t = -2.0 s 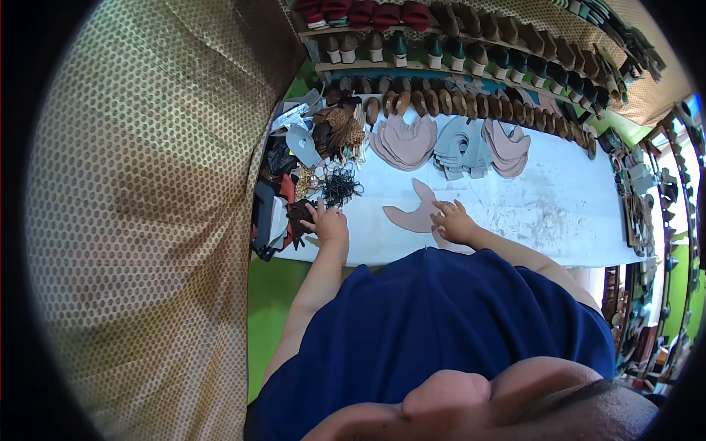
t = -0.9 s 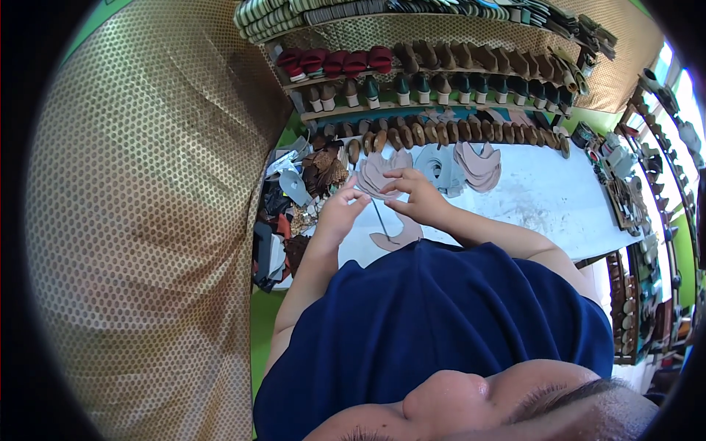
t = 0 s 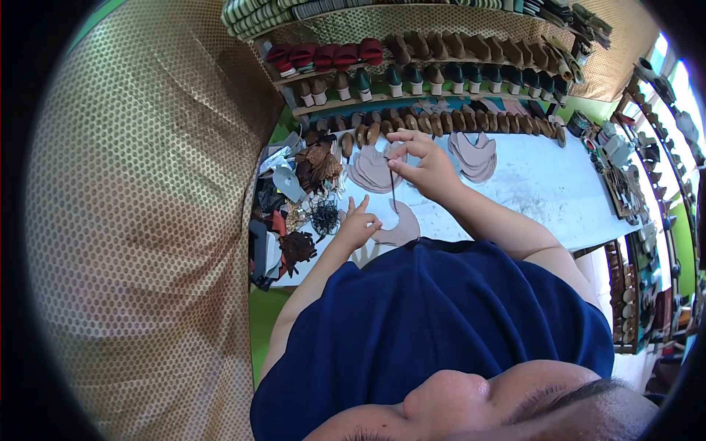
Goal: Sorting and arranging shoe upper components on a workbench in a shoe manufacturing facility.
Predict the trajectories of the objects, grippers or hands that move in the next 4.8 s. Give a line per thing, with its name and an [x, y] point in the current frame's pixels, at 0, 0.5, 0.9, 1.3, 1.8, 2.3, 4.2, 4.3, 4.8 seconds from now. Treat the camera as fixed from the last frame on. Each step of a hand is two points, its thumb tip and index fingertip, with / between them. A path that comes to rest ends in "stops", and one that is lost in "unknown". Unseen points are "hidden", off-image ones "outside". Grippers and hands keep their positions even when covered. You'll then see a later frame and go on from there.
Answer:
long thin black strip: [393, 189] [431, 188] [432, 198] [431, 188] [430, 186] [421, 218] [403, 227] [403, 229] [404, 233]
short black strip scrap: hidden hidden [380, 242] [333, 248] stops
left hand: [381, 230]/[378, 227] [379, 255]/[379, 247] [369, 246]/[369, 245] [323, 250]/[318, 253] [368, 250]/[358, 232] [374, 255]/[365, 234] [385, 251]/[374, 231] stops
right hand: [392, 167]/[394, 161] [438, 169]/[440, 165] [439, 181]/[441, 177] [433, 174]/[435, 170] [440, 167]/[441, 166] [393, 229]/[393, 229] [434, 222]/[433, 220] [434, 228]/[431, 225] [435, 238]/[433, 235]

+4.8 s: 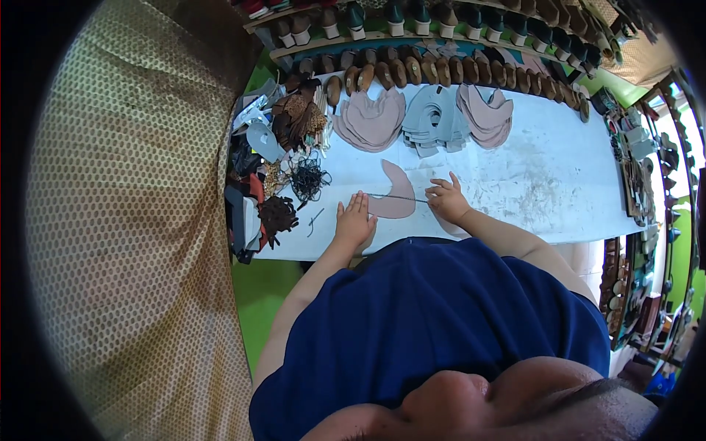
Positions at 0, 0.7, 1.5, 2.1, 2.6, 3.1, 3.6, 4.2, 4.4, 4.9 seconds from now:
left hand: [374, 218]/[364, 195] [373, 215]/[365, 193] [372, 216]/[365, 194] [369, 214]/[356, 188] [384, 226]/[378, 198] [386, 223]/[380, 197] [373, 217]/[375, 212] [373, 224]/[370, 201] [386, 234]/[385, 205] [388, 232]/[386, 206]
right hand: [432, 205]/[429, 201] [430, 206]/[428, 199] [425, 221]/[417, 207] [429, 223]/[429, 221] [432, 201]/[426, 189] [426, 176]/[422, 167] [414, 213]/[411, 210] [419, 199]/[414, 192] [421, 194]/[419, 190] [417, 183]/[417, 180]

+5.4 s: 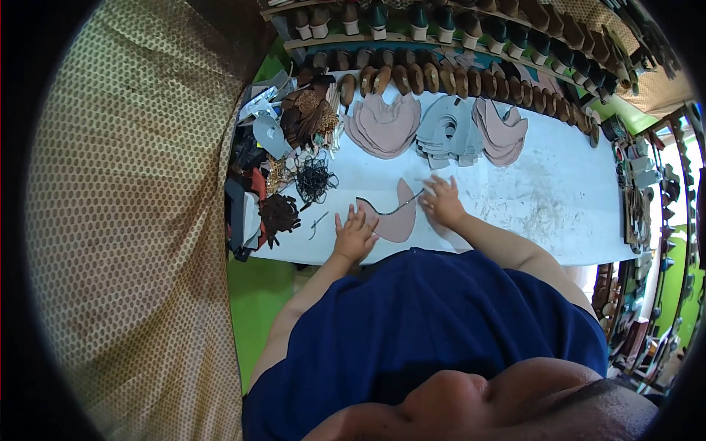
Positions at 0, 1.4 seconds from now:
left hand: [376, 238]/[377, 219] [365, 235]/[362, 211]
right hand: [427, 203]/[426, 196] [440, 212]/[437, 190]

